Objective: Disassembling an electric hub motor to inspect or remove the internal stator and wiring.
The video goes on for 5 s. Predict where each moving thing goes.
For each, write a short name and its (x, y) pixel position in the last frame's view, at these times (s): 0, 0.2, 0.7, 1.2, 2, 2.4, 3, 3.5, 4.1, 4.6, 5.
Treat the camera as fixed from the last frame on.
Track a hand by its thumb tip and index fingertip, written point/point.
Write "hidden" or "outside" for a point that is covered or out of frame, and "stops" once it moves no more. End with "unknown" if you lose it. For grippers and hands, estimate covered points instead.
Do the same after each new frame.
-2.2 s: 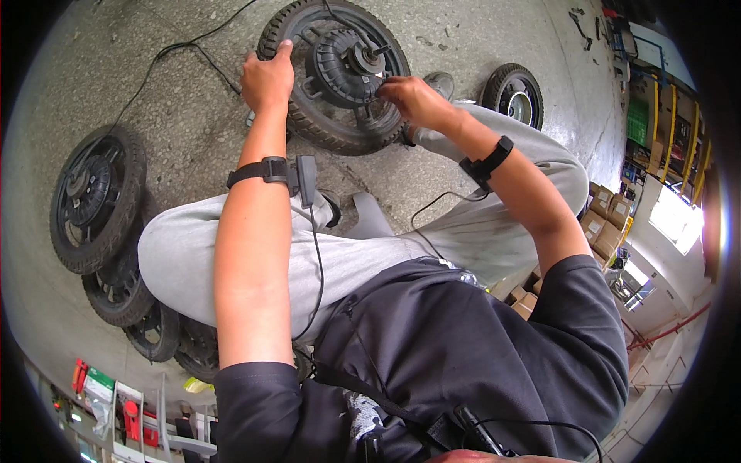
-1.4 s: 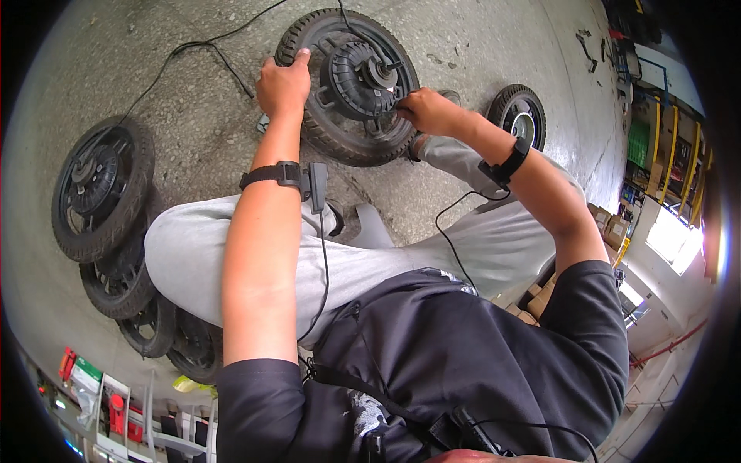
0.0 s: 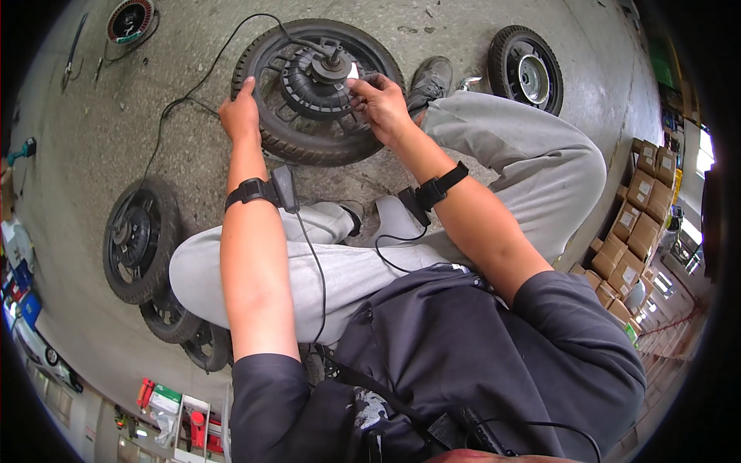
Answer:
black hub motor wheel with tire and cable: (318, 90) (319, 90) (318, 90) (319, 89) (319, 89) (319, 89) (319, 89) (306, 91) stops
small metal hex key: hidden hidden (356, 72) (360, 71) (346, 80) (338, 84) (342, 61) (372, 51) (344, 54) (334, 58) (328, 71)
left hand: (249, 80)/(235, 97) (251, 78)/(235, 96) (251, 78)/(234, 99) (334, 107)/(334, 94) (337, 98)/(335, 86) (331, 98)/(330, 89) (330, 106)/(318, 97) (277, 84)/(283, 82) (346, 57)/(342, 49) (331, 48)/(323, 55) (322, 61)/(320, 62)
right hand: (357, 82)/(354, 83) (355, 87)/(353, 84) (358, 81)/(352, 85) (361, 78)/(355, 78) (343, 93)/(357, 75) (335, 93)/(344, 89) (334, 70)/(335, 68) (355, 53)/(358, 56) (343, 68)/(342, 60) (337, 75)/(335, 65) (329, 81)/(322, 68)

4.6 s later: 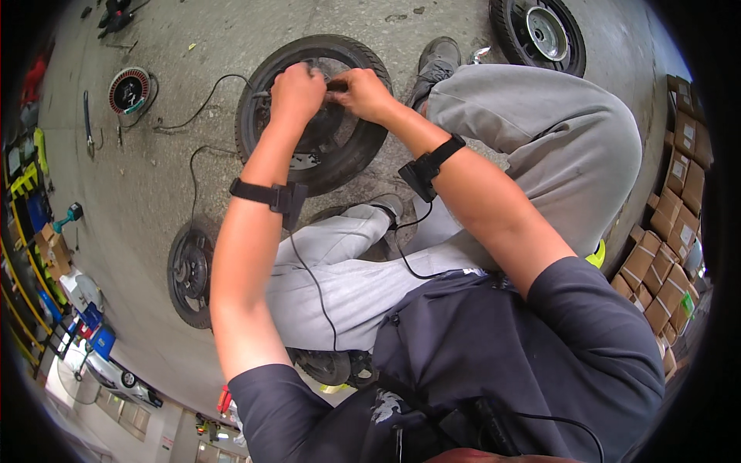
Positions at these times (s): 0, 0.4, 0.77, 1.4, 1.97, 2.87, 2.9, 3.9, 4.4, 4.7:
small metal hex key: (323, 79) (322, 93) (310, 94) (310, 94) (303, 100) (310, 96) (309, 97) (292, 85) (299, 55) (298, 65)
left hand: (315, 71)/(312, 79) (309, 88)/(310, 87) (300, 94)/(311, 92) (302, 91)/(299, 95) (292, 93)/(306, 93) (321, 112)/(313, 103) (322, 111)/(314, 103) (326, 108)/(316, 108) (328, 104)/(323, 114) (314, 95)/(316, 104)
right hand: (331, 94)/(326, 85) (326, 102)/(316, 91) (323, 108)/(315, 98) (322, 109)/(311, 100) (321, 113)/(314, 103) (320, 104)/(312, 94) (319, 104)/(314, 93) (301, 94)/(298, 83) (303, 65)/(304, 57) (300, 67)/(300, 56)

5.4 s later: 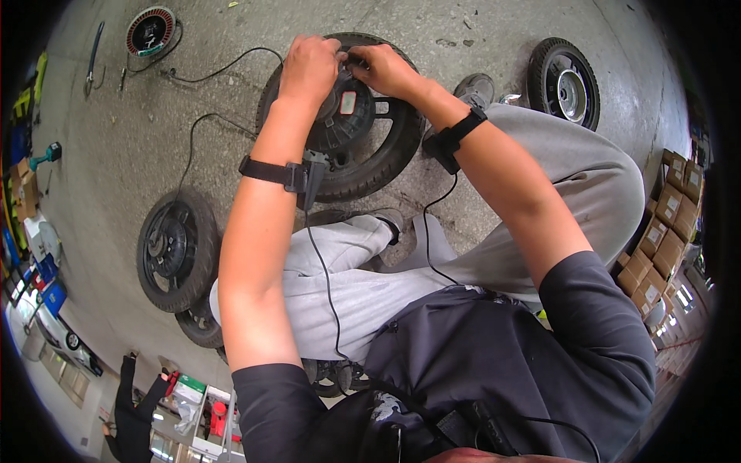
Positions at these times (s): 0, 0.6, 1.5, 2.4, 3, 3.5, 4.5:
left hand: (340, 53)/(335, 47) (340, 55)/(338, 51) (355, 57)/(343, 55) (350, 51)/(343, 45) (333, 54)/(342, 54) (358, 58)/(356, 57) (344, 48)/(355, 52)

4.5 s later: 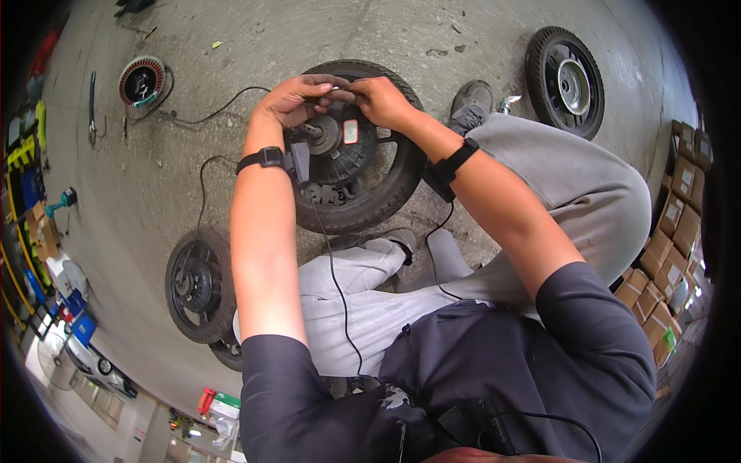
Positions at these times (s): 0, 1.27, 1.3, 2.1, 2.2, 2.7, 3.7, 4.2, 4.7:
small metal hex key: (337, 89) (369, 77) (366, 78) (373, 75) (374, 75) (378, 73) (382, 72) (378, 71) (365, 90)
left hand: (330, 85)/(343, 84) (366, 75)/(375, 79) (367, 76)/(377, 78) (263, 150)/(263, 166) (266, 149)/(268, 165) (268, 153)/(262, 159) (275, 157)/(264, 155) (277, 160)/(266, 157) (308, 150)/(293, 145)
right hand: (356, 100)/(347, 93) (377, 71)/(373, 76) (374, 73)/(373, 78) (369, 60)/(370, 65) (364, 66)/(367, 72) (379, 61)/(376, 63) (366, 78)/(372, 72) (372, 85)/(376, 79) (297, 132)/(305, 130)

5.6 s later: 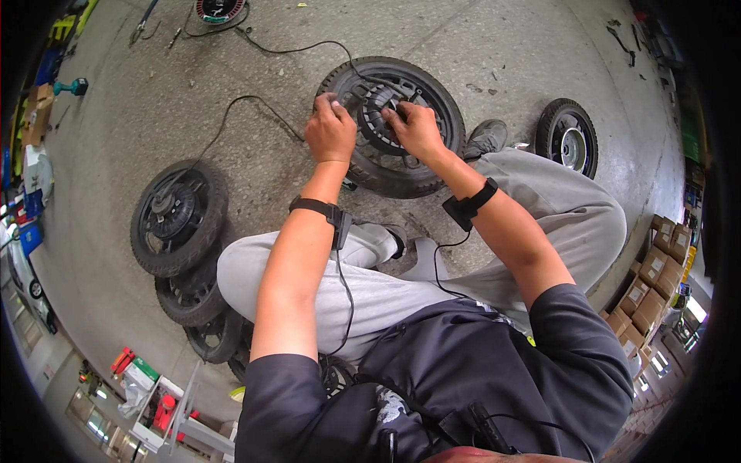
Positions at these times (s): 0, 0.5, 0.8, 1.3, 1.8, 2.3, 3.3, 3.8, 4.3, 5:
small metal hex key: (388, 106) hidden hidden hidden hidden (398, 116) stops
left hand: (335, 103)/(331, 95) (345, 104)/(337, 99) (356, 112)/(343, 106) (375, 127)/(367, 122) (386, 140)/(386, 141) (390, 140)/(382, 136) (384, 139)/(379, 133) stops
right hand: (384, 112)/(397, 125) (391, 111)/(402, 117) (391, 114)/(405, 117) (412, 128)/(400, 122) (411, 127)/(411, 130) (397, 119)/(395, 123) (401, 119)/(400, 117) (400, 119)/(401, 114) (399, 116)/(402, 114) (404, 109)/(398, 111)

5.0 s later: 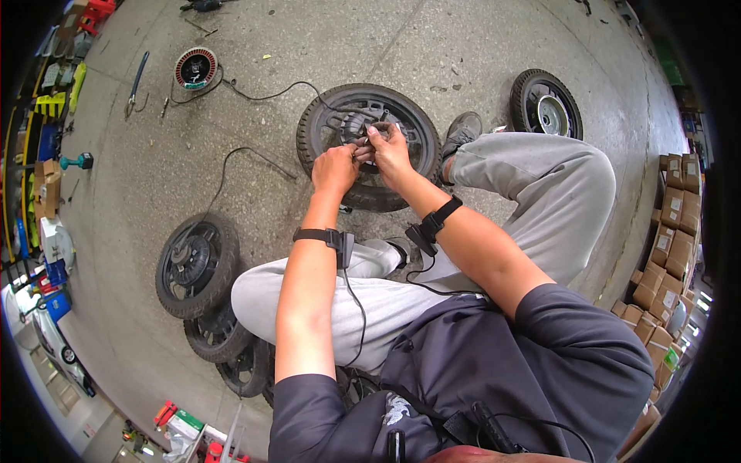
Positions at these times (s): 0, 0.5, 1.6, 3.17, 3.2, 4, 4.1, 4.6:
small metal hex key: (364, 139) (364, 140) (376, 119) (366, 137) stops
left hand: (359, 158)/(356, 151) (358, 158)/(355, 154) (359, 140)/(347, 141) (353, 148)/(351, 148) stops
right hand: (367, 127)/(365, 130) (368, 129)/(367, 131) (376, 108)/(375, 116) (367, 133)/(366, 129) (369, 131)/(367, 128) (363, 130)/(362, 133) (356, 137)/(358, 137) (358, 135)/(360, 132)

